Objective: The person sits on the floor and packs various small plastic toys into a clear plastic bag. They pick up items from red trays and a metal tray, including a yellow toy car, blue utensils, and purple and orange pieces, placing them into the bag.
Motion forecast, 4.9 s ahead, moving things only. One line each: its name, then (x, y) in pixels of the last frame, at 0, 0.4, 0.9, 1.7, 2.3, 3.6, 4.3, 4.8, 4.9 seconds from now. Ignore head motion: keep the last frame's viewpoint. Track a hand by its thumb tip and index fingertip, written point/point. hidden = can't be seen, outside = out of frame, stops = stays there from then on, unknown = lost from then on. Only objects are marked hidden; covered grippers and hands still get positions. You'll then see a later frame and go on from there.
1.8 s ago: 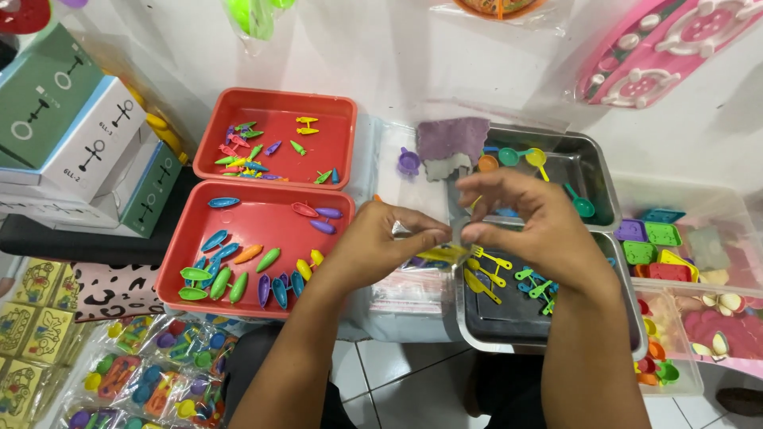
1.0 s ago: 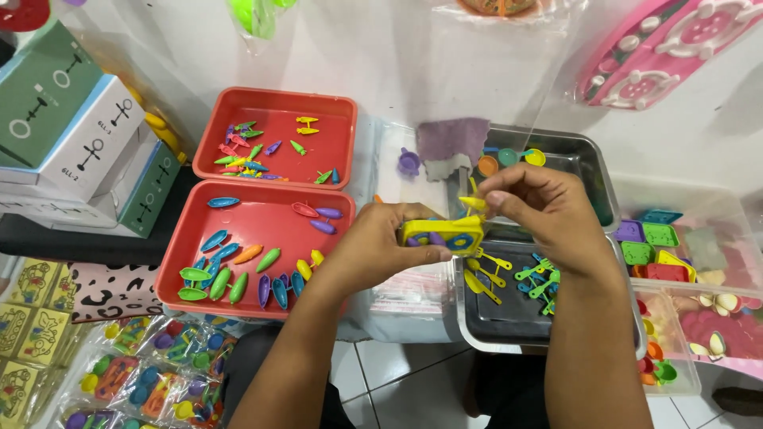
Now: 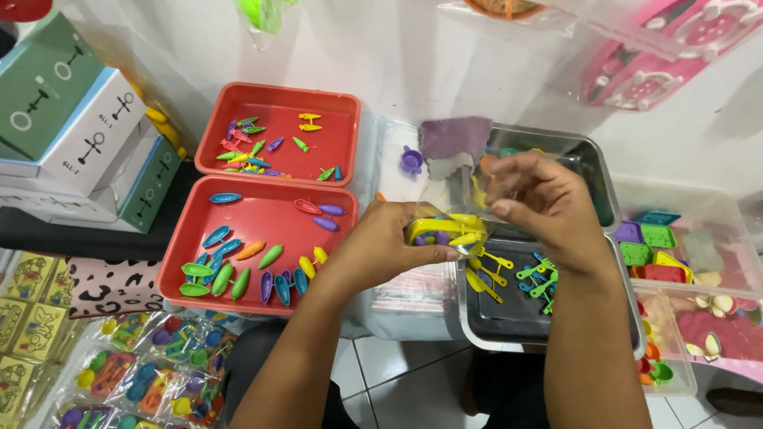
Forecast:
clear plastic bag: (495, 149) (482, 135) (490, 135) (485, 136) (431, 200) (418, 201) (435, 206) (429, 208) (426, 209)
yellow toy stove with small pieces: (446, 232) (449, 236) (450, 233) (442, 226) (418, 274) (397, 260) (421, 253) (414, 256) (411, 258)
purple toy pot: (411, 160) (411, 160) (411, 160) (411, 160) (411, 160) (566, 145) (475, 172) (435, 192) (427, 186)
left hand: (449, 259)/(444, 234) (452, 264)/(448, 232) (452, 254)/(448, 225) (450, 225)/(444, 200) (423, 186)/(428, 163) (416, 182)/(418, 175) (444, 207)/(443, 191) (441, 215)/(442, 184) (434, 205)/(435, 171)
right hand: (490, 209)/(494, 166) (473, 221)/(478, 164) (475, 218)/(485, 148) (461, 235)/(454, 203) (437, 268)/(429, 257) (582, 131)/(592, 109) (481, 182)/(497, 171) (455, 209)/(448, 190) (461, 204)/(509, 133)

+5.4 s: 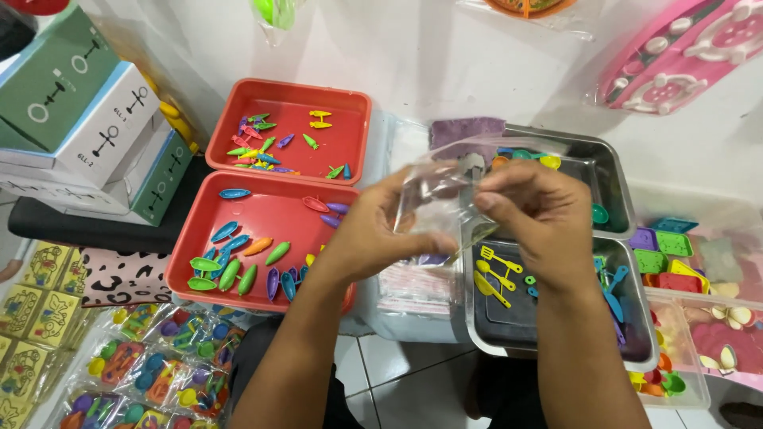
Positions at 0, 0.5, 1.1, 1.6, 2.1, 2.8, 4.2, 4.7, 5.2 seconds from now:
clear plastic bag: (435, 203) (461, 166) (475, 149) (459, 148) (392, 134) (411, 138) (543, 235) (534, 230) (519, 208)
yellow toy stove with small pieces: (439, 254) (454, 246) (454, 245) (438, 232) (396, 202) (435, 224) (461, 266) stops
purple toy pot: (432, 256) (465, 216) (452, 207) (430, 202) (362, 177) (399, 201) (478, 242) (477, 241) (469, 229)
orange toy pan: (403, 226) (403, 226) (403, 226) (403, 226) (403, 226) (478, 234) (645, 203) (590, 215) (506, 230)
left hand: (454, 253)/(449, 171) (457, 238)/(458, 195) (462, 238)/(455, 198) (452, 220)/(445, 189) (396, 180)/(380, 153) (439, 199)/(420, 186) (478, 266)/(470, 237) (480, 267)/(472, 240) (483, 253)/(475, 225)
right hand: (479, 202)/(487, 188) (468, 241)/(479, 153) (468, 222)/(473, 176) (477, 206)/(478, 173) (422, 217)/(425, 198) (477, 226)/(477, 220) (641, 220)/(668, 197) (622, 212)/(621, 186) (502, 230)/(511, 193)

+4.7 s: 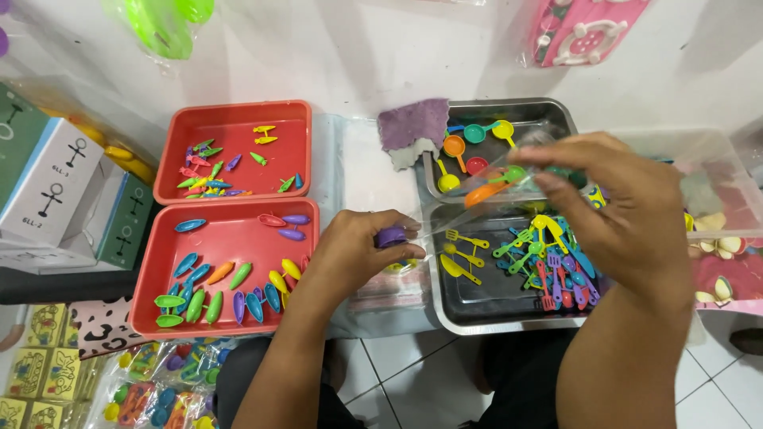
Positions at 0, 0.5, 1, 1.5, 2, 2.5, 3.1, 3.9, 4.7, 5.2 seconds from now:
clear plastic bag: (459, 212) (445, 192) (443, 163) (414, 145) (416, 137) (409, 138) (398, 182) (398, 207) (431, 199) (411, 165)
yellow toy stove with small pieces: (399, 261) (402, 262) (400, 261) (410, 249) (403, 235) (395, 228) (390, 222) (393, 222) (439, 233) (409, 206)
purple toy pot: (390, 237) (382, 226) (379, 225) (377, 219) (387, 215) (384, 214) (380, 217) (380, 213) (419, 199) (384, 169)
orange toy pan: (484, 193) (430, 218) (423, 218) (422, 221) (423, 215) (419, 212) (413, 215) (415, 216) (457, 199) (422, 164)
left hand: (421, 257)/(411, 231) (418, 243)/(409, 216) (413, 236)/(406, 215) (406, 221)/(402, 200) (381, 197)/(392, 180) (367, 189)/(386, 180) (363, 185)/(366, 177) (364, 191)/(348, 190) (429, 231)/(419, 200) (388, 193)/(385, 177)
right hand: (531, 181)/(522, 155) (430, 218)/(435, 178) (444, 195)/(448, 175) (422, 227)/(421, 196) (427, 203)/(427, 190) (445, 187)/(434, 184) (449, 186)/(447, 176) (448, 194)/(451, 191) (578, 149)/(478, 143) (546, 155)/(444, 175)

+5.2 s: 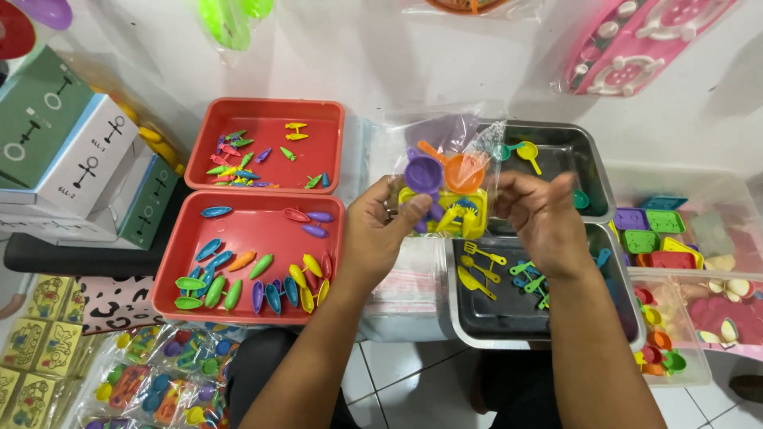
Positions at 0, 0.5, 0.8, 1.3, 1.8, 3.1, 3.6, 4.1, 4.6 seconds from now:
clear plastic bag: (451, 173) (457, 168) (459, 172) (465, 175) (443, 212) (429, 233) (440, 255) (442, 256) (431, 237)
yellow toy stove with small pieces: (445, 212) (454, 202) (455, 206) (462, 209) (452, 233) (448, 255) (445, 279) (447, 281) (439, 262)
purple toy pot: (423, 174) (432, 163) (438, 162) (450, 174) (423, 214) (404, 247) (415, 265) (416, 268) (408, 250)
orange toy pan: (463, 173) (472, 161) (478, 161) (487, 175) (455, 199) (433, 231) (448, 252) (450, 258) (438, 234)
left hand: (428, 198)/(424, 182) (452, 233)/(435, 193) (454, 237)/(437, 195) (458, 238)/(440, 193) (378, 172)/(389, 163) (407, 233)/(409, 215) (427, 249)/(430, 242) (430, 253)/(432, 245) (421, 227)/(416, 217)
right hand: (585, 175)/(478, 186) (479, 215)/(487, 201) (488, 208)/(487, 194) (471, 233)/(476, 195) (465, 252)/(456, 212) (462, 274)/(451, 242) (463, 212)/(464, 187) (468, 211)/(470, 211) (453, 279)/(439, 233)

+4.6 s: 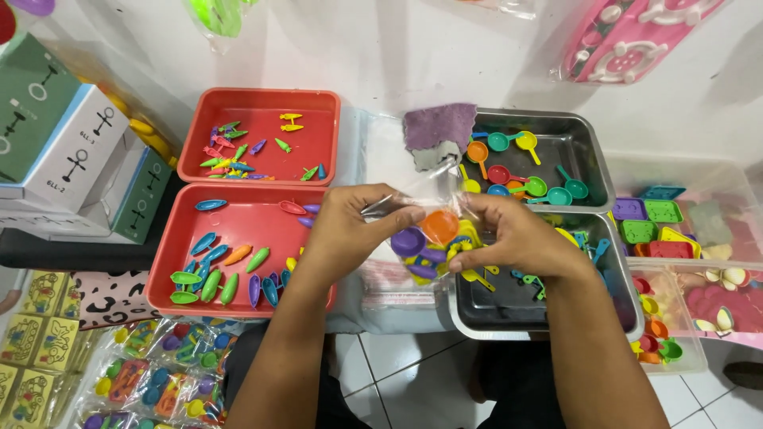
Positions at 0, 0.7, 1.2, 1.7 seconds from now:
clear plastic bag: (432, 229) (457, 163) (463, 161) (451, 169)
yellow toy stove with small pieces: (440, 254) (455, 197) (458, 197) (447, 204)
purple toy pot: (408, 242) (433, 165) (435, 158) (425, 162)
orange toy pan: (439, 226) (474, 170) (475, 159) (462, 164)
left hand: (422, 219)/(416, 209) (451, 222)/(441, 194) (442, 209)/(434, 188) (444, 214)/(433, 201)
right hand: (454, 271)/(440, 225) (471, 227)/(482, 191) (479, 217)/(483, 190) (495, 192)/(482, 178)

